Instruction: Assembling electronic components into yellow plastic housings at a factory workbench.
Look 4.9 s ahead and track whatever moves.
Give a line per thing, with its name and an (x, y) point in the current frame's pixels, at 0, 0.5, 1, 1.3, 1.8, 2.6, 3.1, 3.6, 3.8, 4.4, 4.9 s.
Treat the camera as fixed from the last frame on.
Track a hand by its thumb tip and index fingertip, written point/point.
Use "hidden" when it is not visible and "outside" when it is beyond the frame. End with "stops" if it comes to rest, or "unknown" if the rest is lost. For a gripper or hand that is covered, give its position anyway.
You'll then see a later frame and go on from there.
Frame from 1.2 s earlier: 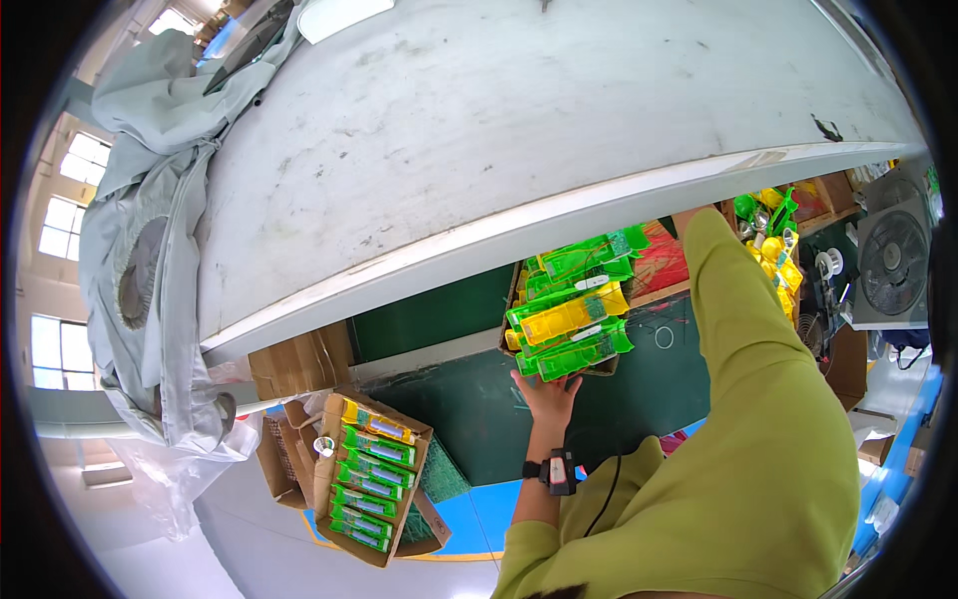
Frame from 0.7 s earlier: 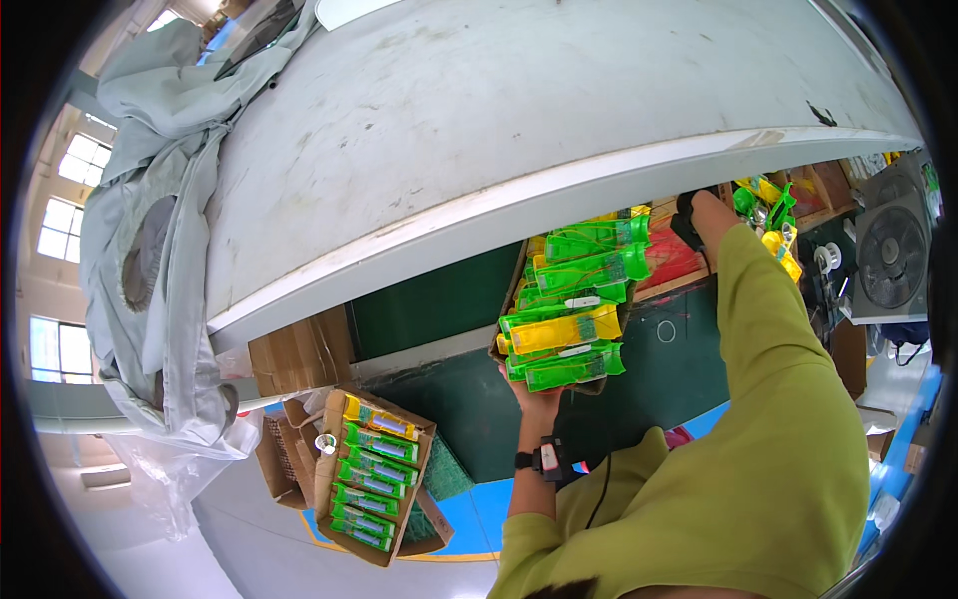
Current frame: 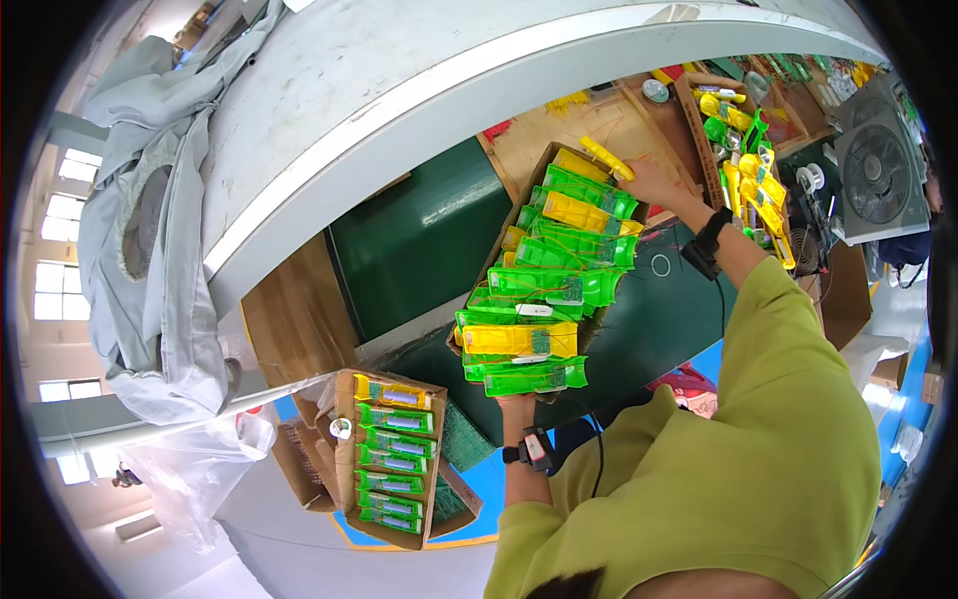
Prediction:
cardboard tray of green and yellow plastic housings: (551, 273) (589, 338) (633, 460) (636, 485) (620, 532) (781, 549) (888, 487) hidden hidden hidden hidden
narrow yellow plastic housing: (606, 157) (725, 227) (769, 436) (759, 465) (731, 519) (800, 581) hidden hidden hidden hidden hidden
left hand: (491, 367)/(509, 353) (480, 399)/(501, 379) (522, 456)/(546, 446) (531, 484)/(555, 477) (532, 533)/(555, 523) unknown
right hand: (620, 184)/(622, 172) (727, 266)/(732, 249) (750, 457)/(754, 447) (740, 484)/(745, 472) (712, 533)/(717, 524) (778, 593)/(782, 589) unknown

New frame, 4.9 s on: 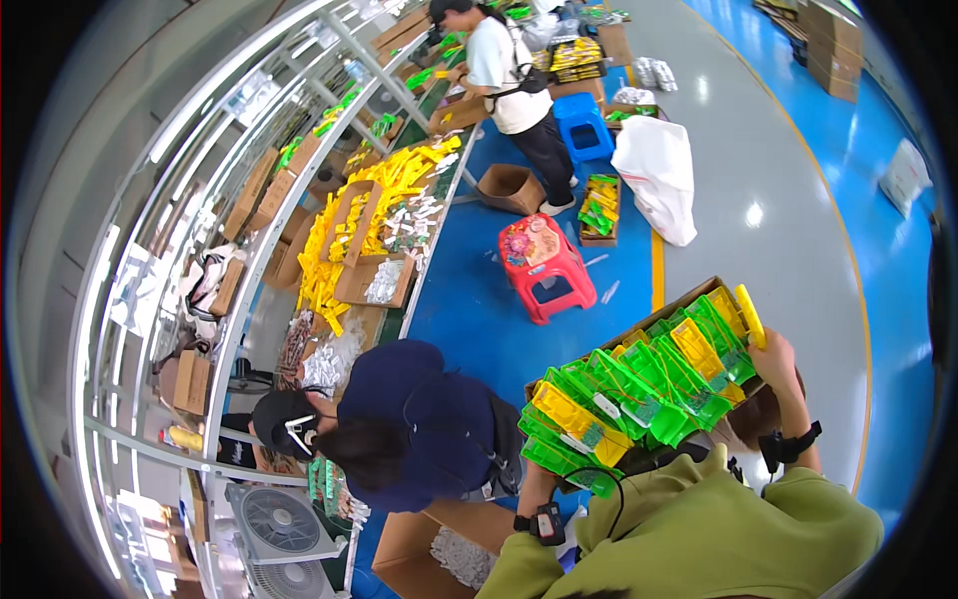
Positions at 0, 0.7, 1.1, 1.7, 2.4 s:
cardboard tray of green and yellow plastic housings: (641, 385) (539, 254) (470, 226) (449, 211) (455, 164)
narrow yellow plastic housing: (750, 316) (604, 181) (513, 156) (493, 144) (498, 115)
right hand: (753, 342)/(758, 340) (607, 194)/(614, 192) (518, 165)/(528, 164) (493, 156)/(502, 154) (494, 125)/(500, 125)

